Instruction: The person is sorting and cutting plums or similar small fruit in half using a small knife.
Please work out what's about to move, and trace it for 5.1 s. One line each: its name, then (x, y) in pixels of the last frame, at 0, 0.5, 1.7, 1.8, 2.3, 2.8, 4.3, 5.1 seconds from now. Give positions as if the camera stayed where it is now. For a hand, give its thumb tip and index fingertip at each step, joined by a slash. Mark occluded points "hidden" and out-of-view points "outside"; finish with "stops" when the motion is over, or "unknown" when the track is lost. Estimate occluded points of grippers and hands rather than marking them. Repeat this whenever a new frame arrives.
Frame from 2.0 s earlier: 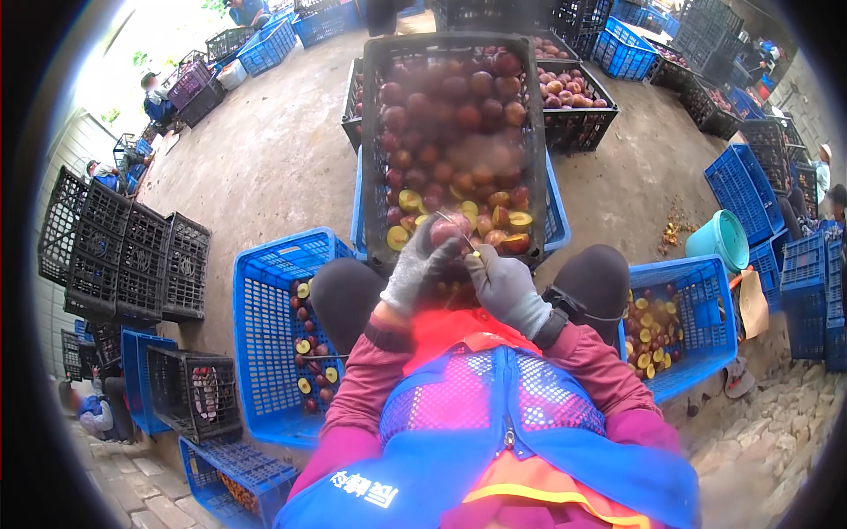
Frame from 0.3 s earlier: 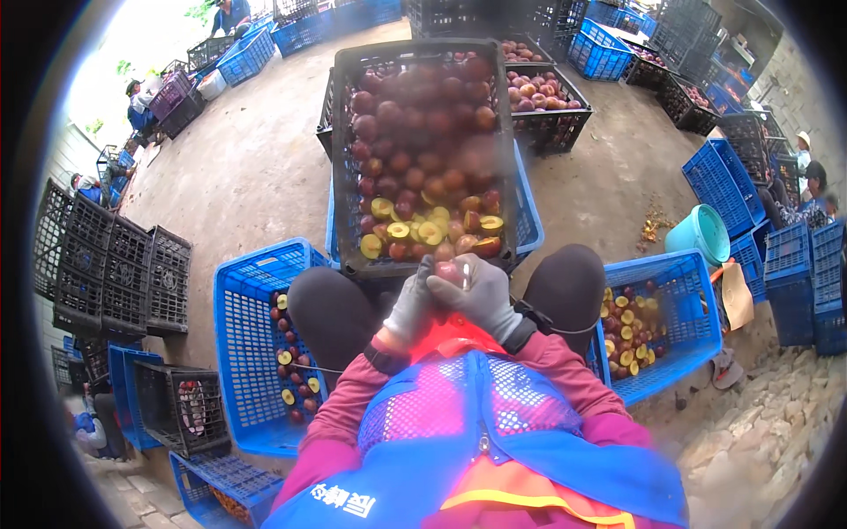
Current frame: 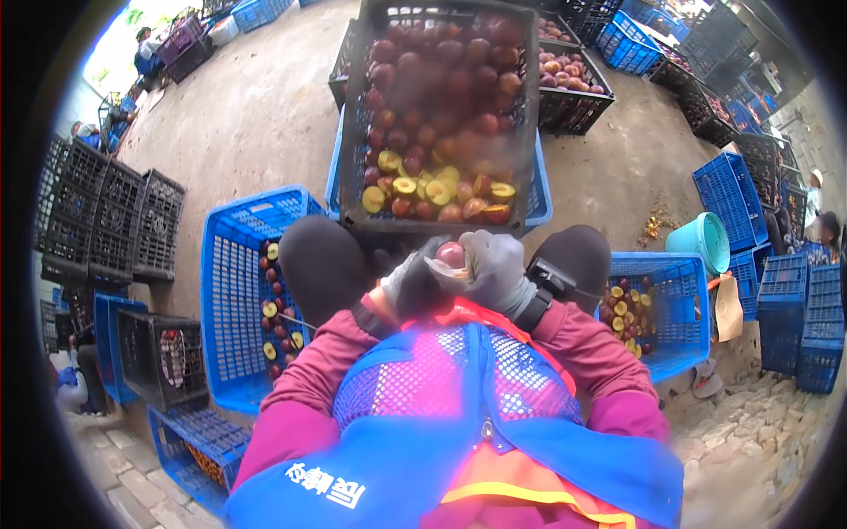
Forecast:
small red-handled knife: (457, 274) (505, 229) (535, 242) (549, 230) (478, 172) (450, 204) (436, 230) (486, 191)
red plum: (451, 255) (451, 236) hidden hidden hidden hidden hidden hidden
red plum: hidden hidden hidden hidden (440, 187) (426, 215) (410, 196) (424, 204)
left hand: (454, 291)/(460, 260) (443, 243)/(453, 234) (490, 143)/(475, 121) (490, 142)/(474, 121) (439, 207)/(446, 169) (439, 228)/(437, 199) (393, 187)/(413, 192) (405, 191)/(424, 194)
right hand: (440, 267)/(464, 250) (482, 212)/(470, 227) (532, 252)/(519, 248) (546, 238)/(530, 236) (480, 179)/(463, 173) (446, 210)/(447, 197) (436, 249)/(443, 236) (461, 197)/(458, 187)

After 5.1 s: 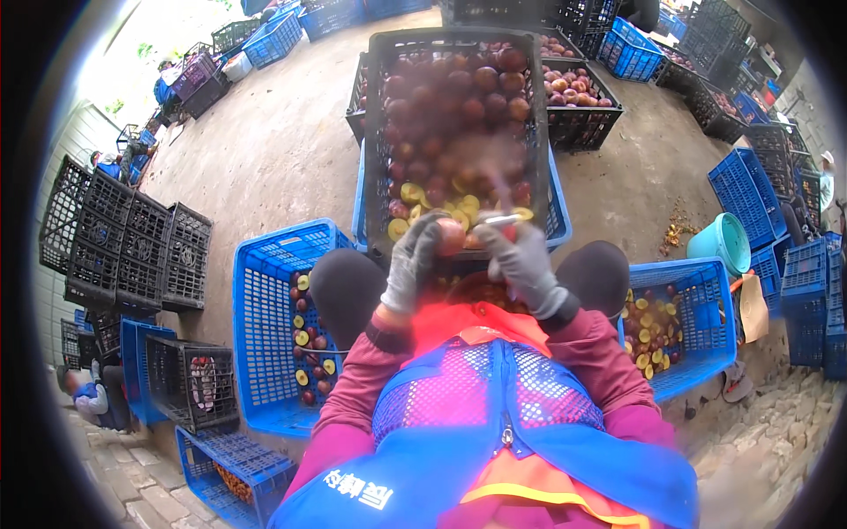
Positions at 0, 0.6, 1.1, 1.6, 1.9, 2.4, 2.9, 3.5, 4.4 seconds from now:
small red-handled knife: (504, 220) (474, 268) (513, 224) (555, 221) (561, 221) (568, 199) (467, 225) (470, 250) (483, 248)
red plum: (449, 235) (460, 261) (429, 231) hidden hidden hidden hidden hidden hidden
red plum: hidden hidden hidden hidden hidden (503, 168) (447, 236) (459, 260) (463, 260)
left hand: (431, 224)/(448, 226) (458, 266)/(471, 265) (426, 226)/(432, 212) (336, 244)/(324, 232) (480, 161)/(467, 137) (511, 175)/(500, 160) (462, 250)/(442, 217) (459, 260)/(450, 251) (474, 271)/(471, 246)
right hand: (482, 227)/(479, 217) (446, 268)/(470, 263) (492, 220)/(483, 237) (549, 214)/(535, 221) (564, 220)/(548, 223) (569, 204)/(554, 195) (468, 238)/(466, 215) (468, 260)/(472, 248) (484, 254)/(479, 254)

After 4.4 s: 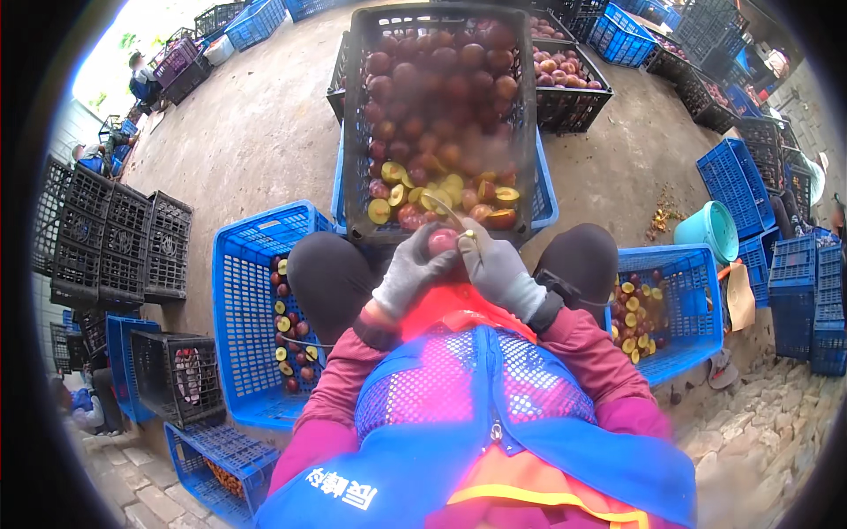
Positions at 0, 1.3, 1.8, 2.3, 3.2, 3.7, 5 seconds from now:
small red-handled knife: (464, 230) (445, 244) (435, 247) (457, 212) (470, 230) (448, 255) (546, 163)
red plum: (443, 243) (410, 209) (400, 207) (440, 222) (429, 228) (375, 220) hidden
left hand: (456, 255)/(452, 229) (389, 200)/(416, 193) (375, 198)/(413, 197) (411, 212)/(438, 217) (398, 214)/(416, 214) (366, 212)/(387, 207) (469, 135)/(481, 117)
right hand: (466, 237)/(461, 237) (447, 258)/(452, 253) (440, 266)/(447, 256) (439, 237)/(454, 192) (456, 203)/(443, 205) (429, 200)/(422, 196) (549, 175)/(536, 154)

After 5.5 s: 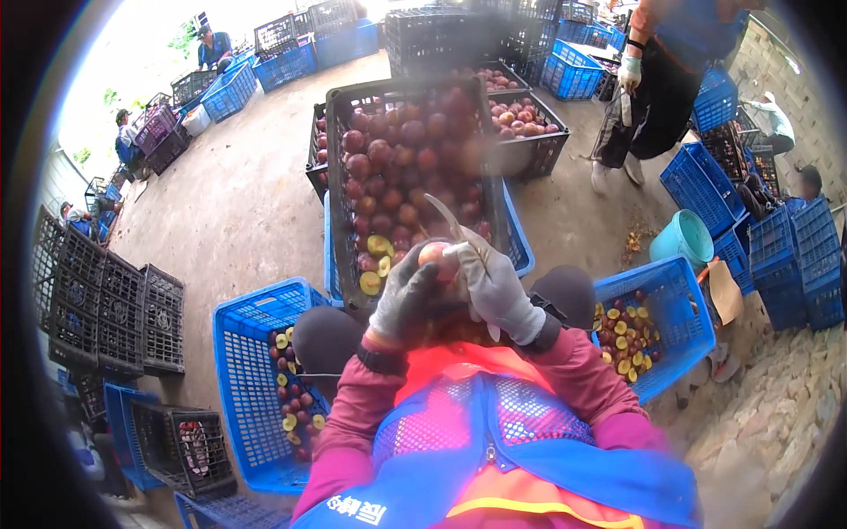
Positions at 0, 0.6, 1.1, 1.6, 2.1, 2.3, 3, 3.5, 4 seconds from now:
small red-handled knife: (463, 242) (489, 229) (480, 264) (469, 268) (481, 273) (473, 276) (440, 289) (433, 309) (435, 309)
red plum: (438, 261) (437, 260) (447, 280) (458, 292) (472, 286) (451, 283) (413, 275) (412, 284) (414, 293)
left hand: (437, 268)/(448, 248) (438, 264)/(459, 258) (416, 270)/(461, 271) (455, 288)/(457, 282) (476, 293)/(477, 281) (461, 293)/(444, 265) (403, 281)/(421, 265) (405, 283)/(408, 275) (412, 279)/(417, 280)
right hand: (461, 253)/(452, 229) (490, 258)/(486, 233) (478, 276)/(465, 252) (466, 283)/(470, 269) (484, 286)/(487, 271) (492, 289)/(495, 275) (445, 305)/(444, 293) (432, 321)/(437, 312) (434, 325)/(438, 311)

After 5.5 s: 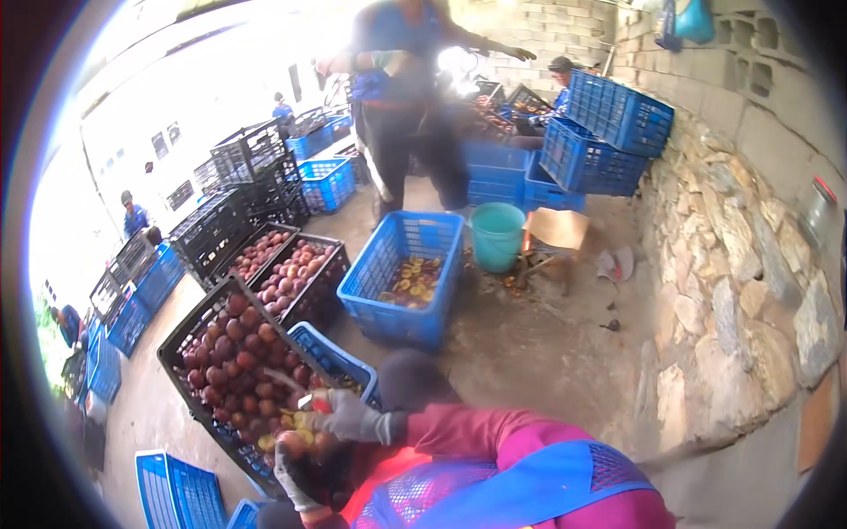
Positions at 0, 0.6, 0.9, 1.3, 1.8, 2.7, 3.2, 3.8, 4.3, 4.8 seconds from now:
small red-handled knife: (304, 397) (326, 437) (316, 427) (304, 415) (317, 410) (309, 420) (332, 416) (348, 399) (278, 407) (293, 410)
red plum: (292, 446) (326, 444) (308, 443) (286, 453) (278, 440) (301, 434) hidden hidden hidden hidden
red plum: hidden hidden hidden hidden hidden hidden hidden (282, 372) (274, 427) (283, 434)
left hand: (282, 444)/(295, 433) (321, 441)/(340, 432) (314, 451)/(319, 434) (273, 453)/(297, 455) (276, 447)/(272, 432) (280, 446)/(270, 442) (247, 458)/(231, 455) (284, 376)/(276, 366) (271, 436)/(274, 415) (279, 440)/(288, 420)
right hand: (306, 420)/(302, 408) (322, 440)/(331, 436) (307, 429)/(308, 429) (298, 415)/(297, 425) (312, 410)/(307, 418) (306, 430)/(298, 426) (335, 419)/(341, 416) (356, 404)/(354, 395) (284, 411)/(273, 405) (294, 413)/(286, 413)

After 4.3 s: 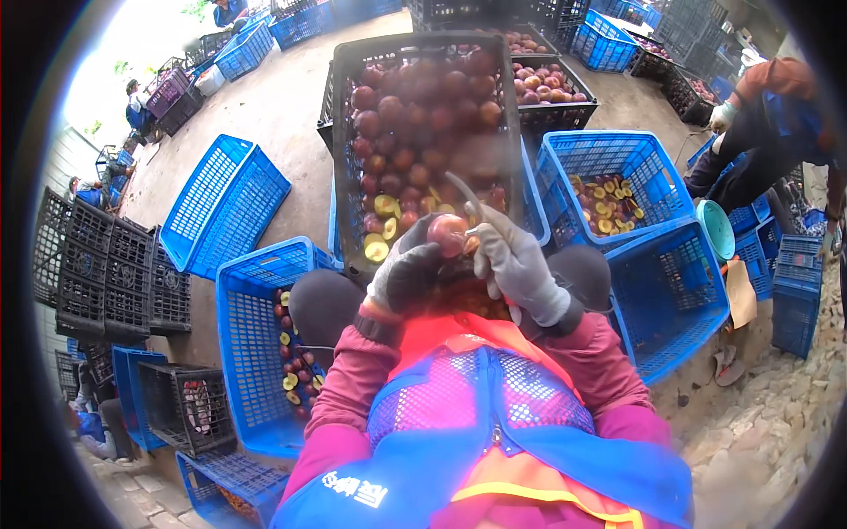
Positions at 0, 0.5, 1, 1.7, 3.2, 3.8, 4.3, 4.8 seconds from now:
small red-handled knife: (478, 216) (490, 233) (485, 244) (456, 259) (464, 253) (445, 274) (434, 280) (482, 292)
red plum: (447, 234) (462, 260) (465, 263) (415, 245) (391, 244) (420, 256) (411, 263) (380, 278)
left hand: (437, 245)/(457, 217) (455, 268)/(481, 246) (474, 278)/(472, 250) (400, 251)/(417, 224) (380, 250)/(399, 232) (415, 255)/(424, 238) (413, 259)/(412, 248) (355, 266)/(389, 274)
right hand: (486, 229)/(471, 207) (492, 240)/(473, 226) (482, 254)/(479, 246) (458, 275)/(456, 258) (461, 275)/(461, 255) (443, 287)/(452, 279) (436, 296)/(445, 286) (467, 303)/(474, 272)

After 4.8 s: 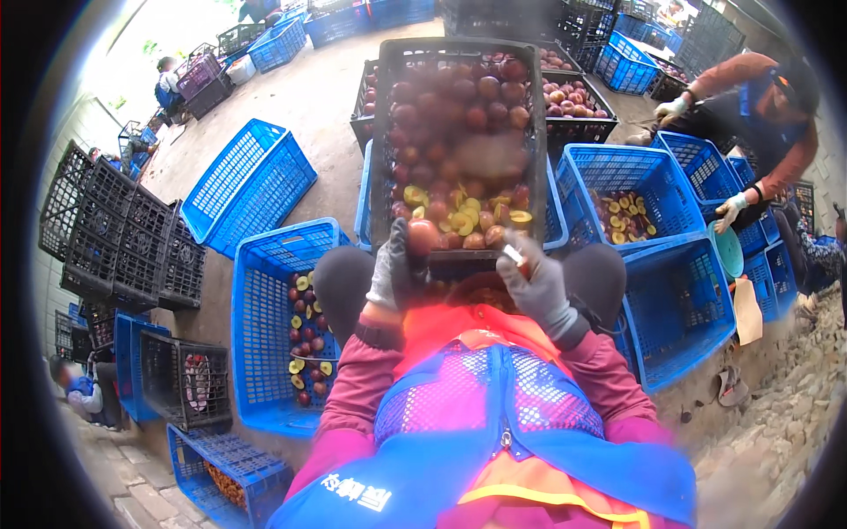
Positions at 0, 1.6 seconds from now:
small red-handled knife: (515, 257) (521, 233)
red plum: (421, 237) (451, 244)
left hand: (399, 222)/(428, 235) (440, 225)/(465, 240)
right hand: (501, 265)/(508, 238) (525, 214)/(499, 218)

